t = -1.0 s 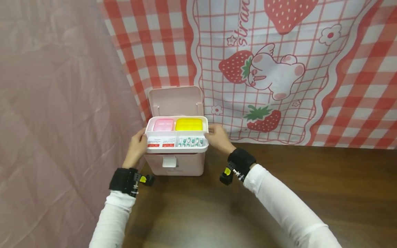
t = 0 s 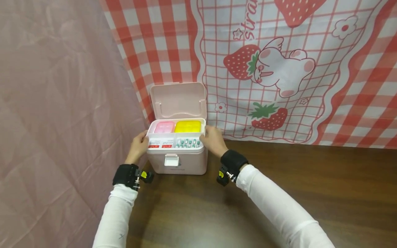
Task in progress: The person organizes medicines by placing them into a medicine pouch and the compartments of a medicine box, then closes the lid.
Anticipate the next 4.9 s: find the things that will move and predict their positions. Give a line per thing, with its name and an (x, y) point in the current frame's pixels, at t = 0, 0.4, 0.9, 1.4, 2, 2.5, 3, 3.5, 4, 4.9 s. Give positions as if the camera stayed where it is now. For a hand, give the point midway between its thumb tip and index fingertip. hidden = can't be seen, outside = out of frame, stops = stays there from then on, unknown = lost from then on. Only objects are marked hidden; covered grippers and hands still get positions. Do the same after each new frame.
white divided medicine tray: (176, 135) (178, 136) (178, 137) (178, 138) (178, 137) (179, 138) (183, 141) (191, 147) (206, 154) (246, 171)
pink lidded medicine box: (178, 149) (178, 149) (178, 149) (178, 149) (179, 147) (180, 147) (183, 151) (191, 157) (206, 165) (243, 181)
left hand: (151, 133) (152, 135) (153, 137) (154, 137) (156, 136) (156, 137) (160, 140) (167, 145) (180, 149) unknown
right hand: (207, 136) (208, 138) (208, 140) (208, 137) (208, 122) (210, 122) (215, 125) (225, 128) (242, 133) (276, 139)

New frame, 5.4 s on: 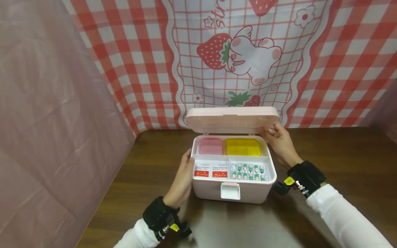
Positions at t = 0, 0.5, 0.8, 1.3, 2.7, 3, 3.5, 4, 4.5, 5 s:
left hand: (196, 151) (193, 128) (194, 132) (195, 142) (209, 172) (211, 171) (217, 171) (220, 173) (222, 175) (223, 172)
right hand: (263, 127) (268, 134) (267, 136) (274, 155) (263, 174) (261, 174) (251, 175) (249, 176) stops

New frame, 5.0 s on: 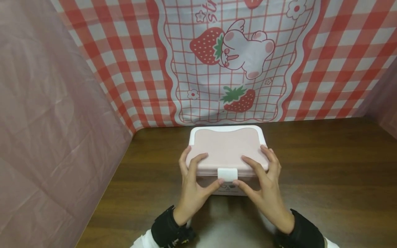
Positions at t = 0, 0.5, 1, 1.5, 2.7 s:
left hand: (219, 167) (223, 174) (223, 176) (224, 177) unknown
right hand: (242, 171) (238, 174) (237, 177) (238, 179) unknown

